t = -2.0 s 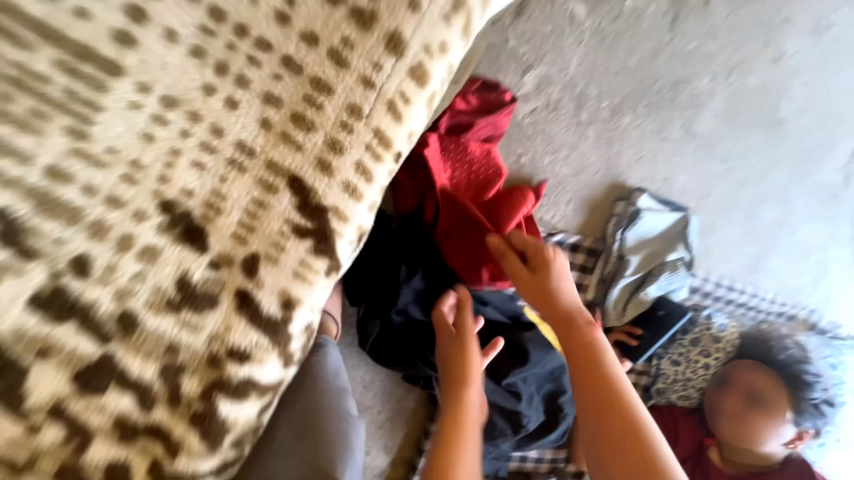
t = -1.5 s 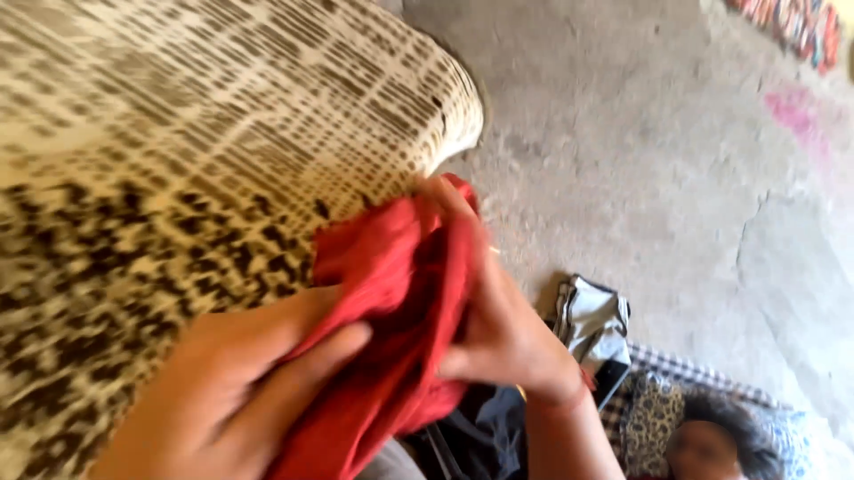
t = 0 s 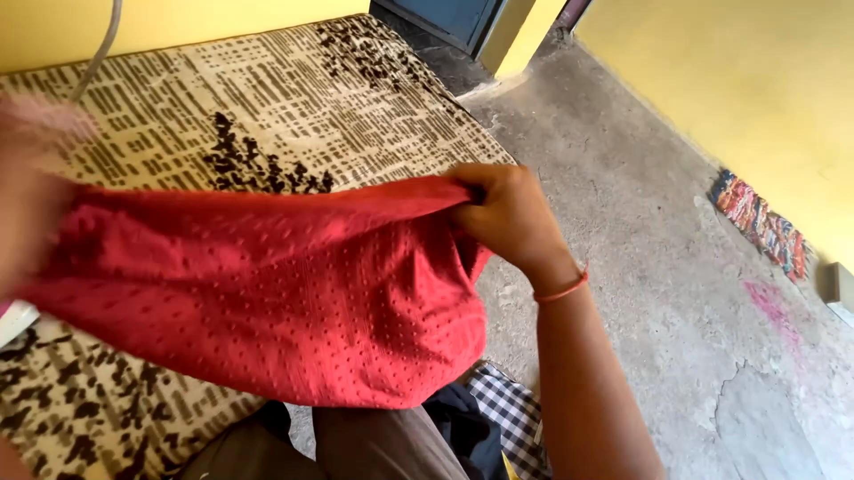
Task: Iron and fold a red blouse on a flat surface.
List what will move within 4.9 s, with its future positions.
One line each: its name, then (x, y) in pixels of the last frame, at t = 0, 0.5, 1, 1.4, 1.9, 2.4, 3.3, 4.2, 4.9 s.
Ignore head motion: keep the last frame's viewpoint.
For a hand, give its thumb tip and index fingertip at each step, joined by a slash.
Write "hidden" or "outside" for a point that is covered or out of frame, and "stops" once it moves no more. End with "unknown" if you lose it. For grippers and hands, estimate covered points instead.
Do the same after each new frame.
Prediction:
red dotted blouse: (287, 287) (325, 302) (292, 299) (309, 262) (318, 211) (330, 213) (322, 201) (290, 219) (292, 217)
magenta and white iron: (13, 320) (13, 320) (13, 320) (13, 320) (13, 320) (13, 320) (13, 320) (13, 320) (51, 285)
left hand: (301, 225)/(249, 126) (261, 251)/(301, 209) (226, 209)/(252, 214) (146, 179)/(147, 185) (285, 217)/(265, 199) (239, 271)/(191, 261) (250, 343)/(241, 307) (122, 417)/(130, 393) (78, 344)/(59, 338)
right hand: (459, 211)/(439, 191) (438, 232)/(420, 215) (361, 206)/(353, 212) (445, 204)/(466, 200) (324, 199)/(325, 166) (366, 158)/(365, 135) (213, 217)/(196, 184) (195, 267)/(182, 235) (151, 352)/(166, 275)

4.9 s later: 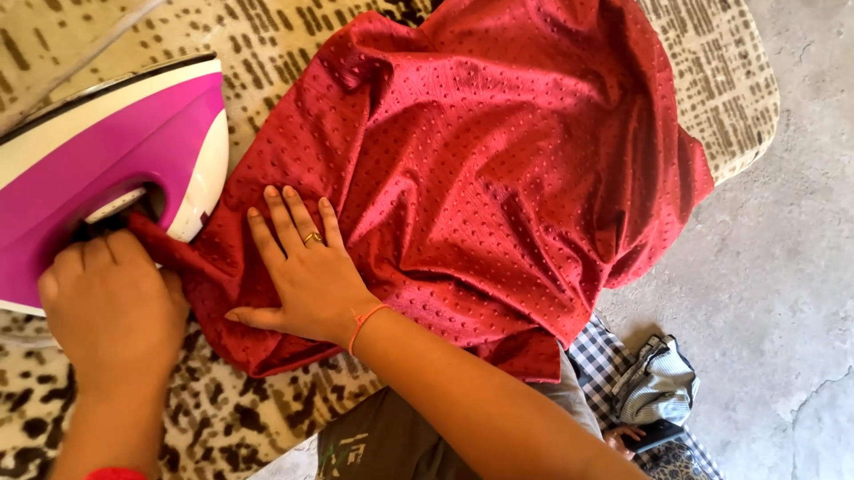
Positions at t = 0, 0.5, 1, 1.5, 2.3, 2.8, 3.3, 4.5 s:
red dotted blouse: (454, 193) (454, 193) (481, 189) (416, 227) stops
magenta and white iron: (107, 187) (119, 246) (128, 295) (228, 352) (195, 366) (230, 375) (265, 355) (318, 293)
right hand: (230, 318)/(258, 209) (151, 300)/(170, 202) (343, 347)/(330, 322) (363, 238)/(362, 194) (355, 230)/(352, 176) (426, 213)/(448, 159) (467, 217)/(496, 176) (421, 169)/(419, 126)

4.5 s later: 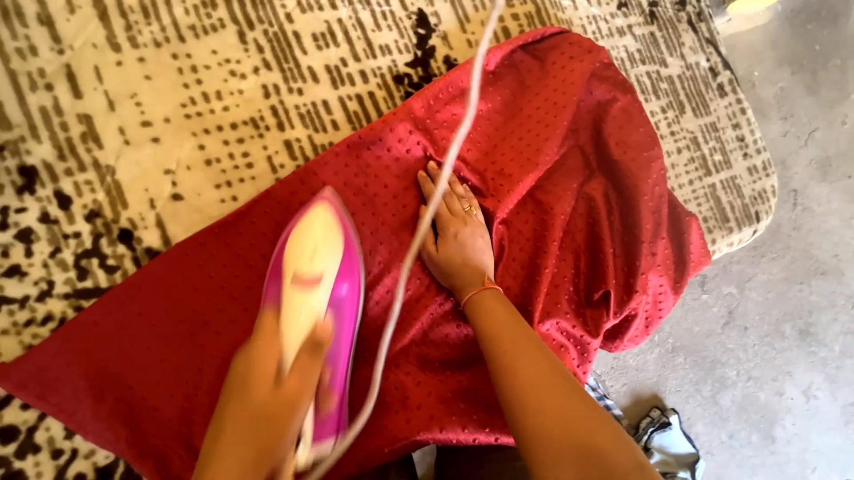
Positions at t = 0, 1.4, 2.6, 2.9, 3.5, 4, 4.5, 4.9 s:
magenta and white iron: (310, 320) (258, 331) (383, 236) (363, 313) (469, 197) (501, 159) (324, 239) (265, 282)
left hand: (328, 319)/(318, 323) (242, 328)/(249, 340) (384, 222)/(373, 242) (365, 311)/(351, 316) (481, 182)/(458, 200) (519, 125)/(496, 149) (313, 216)/(310, 229) (252, 265)/(253, 279)
right hand: (424, 212)/(425, 173) (427, 219)/(423, 178) (439, 210)/(438, 173) (464, 209)/(472, 172) (567, 166)/(603, 137) (560, 174)/(594, 143) (549, 176)/(573, 144) (426, 202)/(444, 155)

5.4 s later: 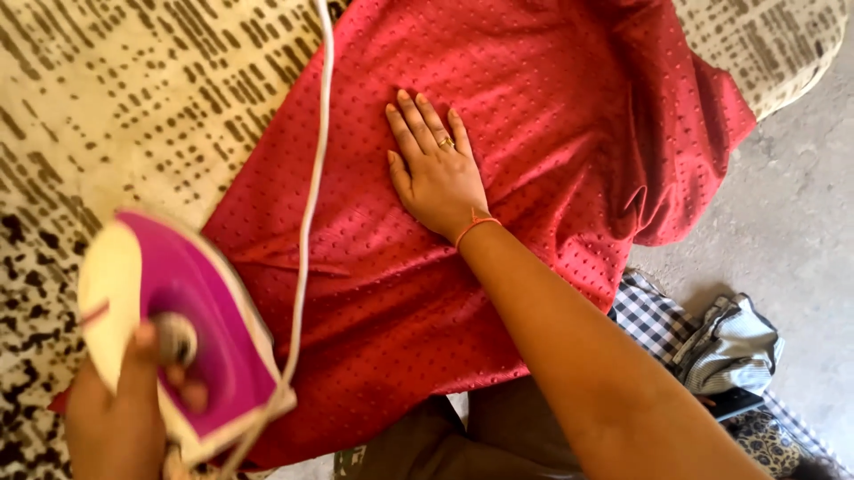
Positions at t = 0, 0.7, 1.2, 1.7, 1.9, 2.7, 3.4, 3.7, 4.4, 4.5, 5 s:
red dotted blouse: (447, 213) (447, 213) (447, 213) (447, 213) (447, 213) (436, 166) (325, 143) (268, 291) outside outside hidden
magenta and white iron: (176, 333) (129, 395) (110, 305) (145, 91) (163, 102) hidden hidden hidden hidden hidden hidden
left hand: (143, 330)/(161, 336) (92, 401)/(103, 390) (125, 311)/(112, 324) (207, 157)/(157, 157) (226, 173)/(172, 160) (401, 56)/(352, 49) outside unknown
right hand: (393, 154)/(392, 104) (383, 201)/(390, 154) (388, 197)/(398, 150) (393, 190)/(399, 143) (394, 188)/(399, 141) (492, 143)/(518, 97) (420, 206)/(411, 44) unknown

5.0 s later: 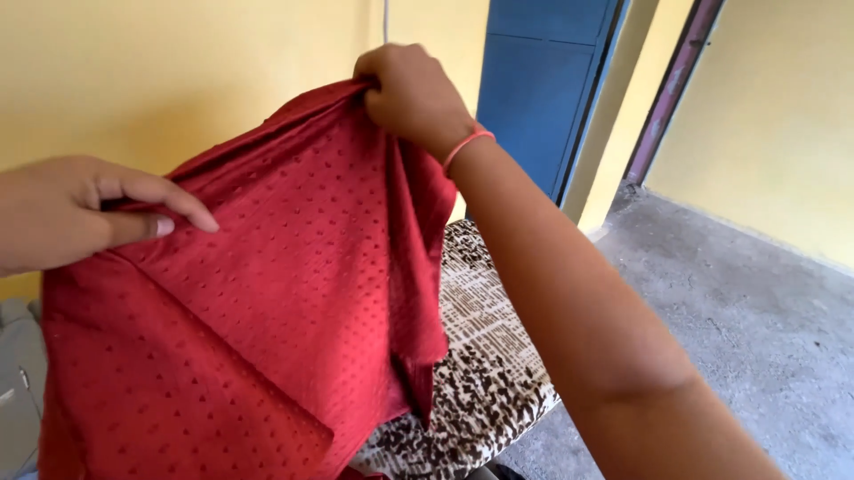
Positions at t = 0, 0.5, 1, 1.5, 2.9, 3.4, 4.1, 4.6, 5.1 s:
red dotted blouse: (254, 300) (306, 271) (303, 278) (290, 296) (385, 197) (400, 384) (370, 417) stops
magenta and white iron: hidden hidden hidden (235, 373) (235, 373) (235, 373) (223, 331) (245, 336) (267, 342)
left hand: (176, 231)/(209, 226) (173, 268)/(217, 201) (200, 261)/(181, 206) (215, 138)/(206, 146) (246, 159)/(231, 136) (263, 479)/(274, 466) (236, 424)/(223, 410) outside unknown
right hand: (378, 91)/(361, 83) (376, 63)/(369, 57) (397, 79)/(400, 85) (235, 196)/(239, 190) (512, 124)/(487, 123) outside (340, 456)/(340, 450) (368, 399)/(368, 369) (352, 402)/(348, 376)

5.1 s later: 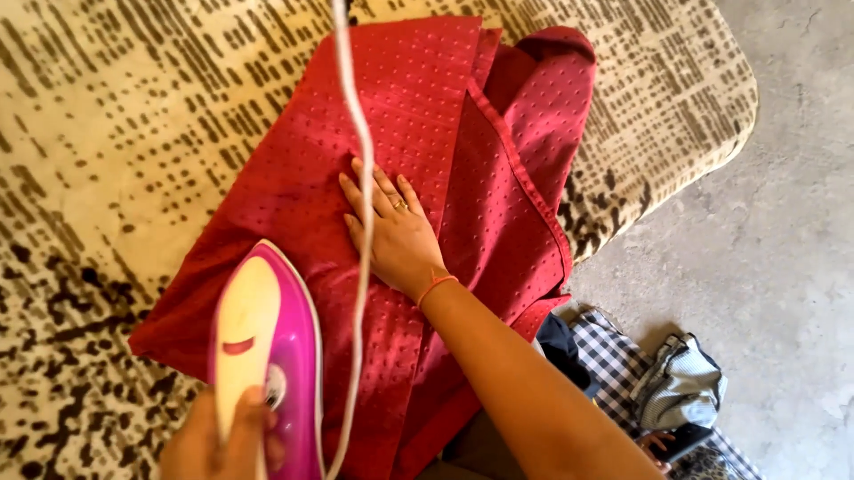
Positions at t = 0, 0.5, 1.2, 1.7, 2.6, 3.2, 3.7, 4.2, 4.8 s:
red dotted blouse: (380, 240) (380, 240) (380, 240) (380, 240) (380, 240) (380, 240) (380, 240) (380, 240) (362, 244)
magenta and white iron: (159, 286) (240, 341) (285, 329) (318, 225) (387, 232) (258, 261) (147, 252) (38, 244) (38, 244)
right hand: (349, 217)/(346, 173) (366, 225)/(368, 177) (414, 208)/(418, 164) (430, 200)/(438, 157) (443, 193)/(447, 155) (443, 193)/(443, 156) (407, 241)/(398, 199) (272, 416)/(263, 327) (341, 410)/(322, 356)

